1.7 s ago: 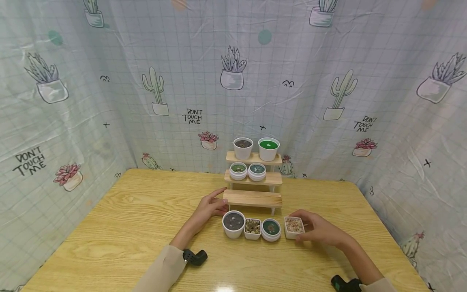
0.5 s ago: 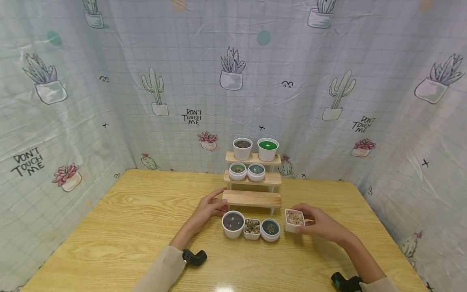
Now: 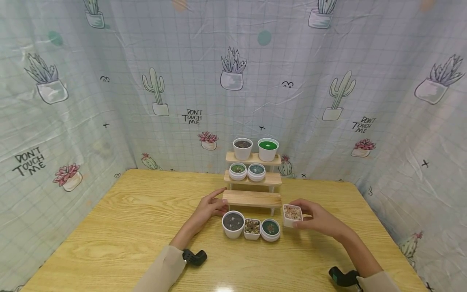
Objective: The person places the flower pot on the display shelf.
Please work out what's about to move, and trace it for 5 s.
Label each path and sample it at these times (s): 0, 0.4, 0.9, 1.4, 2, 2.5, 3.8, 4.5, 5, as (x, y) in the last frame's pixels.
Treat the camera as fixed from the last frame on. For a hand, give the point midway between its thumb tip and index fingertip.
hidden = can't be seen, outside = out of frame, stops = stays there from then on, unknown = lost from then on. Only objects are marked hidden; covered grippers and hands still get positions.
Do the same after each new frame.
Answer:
square white pot with pale pink pebbles: (292, 216) (291, 211) (289, 205) (286, 196) (281, 188) (279, 180) (274, 171) stops
right hand: (289, 215) (287, 211) (285, 205) (282, 196) (278, 186) (277, 180) (274, 170) stops

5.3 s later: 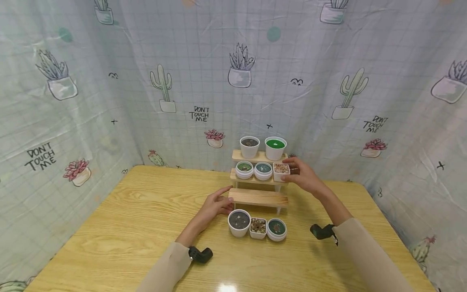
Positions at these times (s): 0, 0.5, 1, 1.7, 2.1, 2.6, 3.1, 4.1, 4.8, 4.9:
right hand: (281, 169) (280, 169) (285, 168) (295, 181) (292, 194) (284, 210) (278, 221) (276, 229) (272, 230) (272, 231)

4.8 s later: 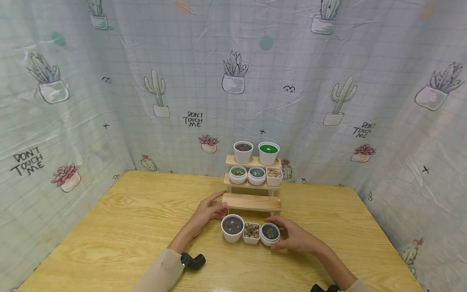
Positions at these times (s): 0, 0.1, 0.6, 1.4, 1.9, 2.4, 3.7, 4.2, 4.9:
round white pot with dark teal filling: (270, 234) (270, 235) (270, 235) (270, 233) (272, 232) (272, 231) (274, 226) (275, 225) (270, 216)
right hand: (266, 234) (266, 235) (265, 236) (265, 236) (267, 234) (267, 233) (269, 228) (270, 225) (266, 216)

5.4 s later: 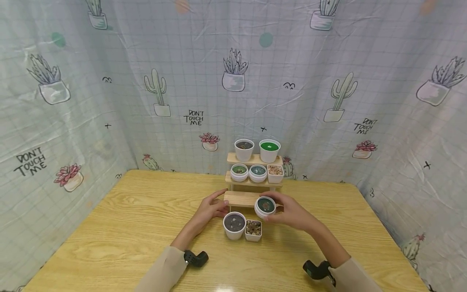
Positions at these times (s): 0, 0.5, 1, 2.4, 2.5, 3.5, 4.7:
round white pot with dark teal filling: (265, 207) (259, 201) (252, 198) (242, 195) (242, 195) (240, 194) (238, 194)
right hand: (261, 207) (253, 202) (247, 198) (238, 196) stops

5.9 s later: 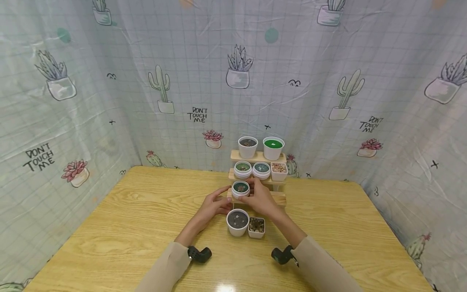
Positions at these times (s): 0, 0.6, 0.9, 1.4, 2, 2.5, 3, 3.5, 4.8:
right hand: (241, 190) (240, 191) (242, 191) (253, 204) (255, 217) (254, 222) (253, 223) (252, 227) (252, 229)

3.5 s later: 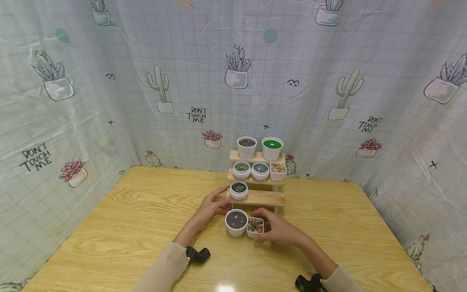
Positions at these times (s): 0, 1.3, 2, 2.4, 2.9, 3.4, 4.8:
square white pot with brown pebbles: (255, 227) (255, 227) (256, 225) (256, 225) (257, 223) (259, 221) (260, 204)
right hand: (251, 227) (251, 229) (252, 226) (252, 226) (252, 225) (253, 222) (255, 205)

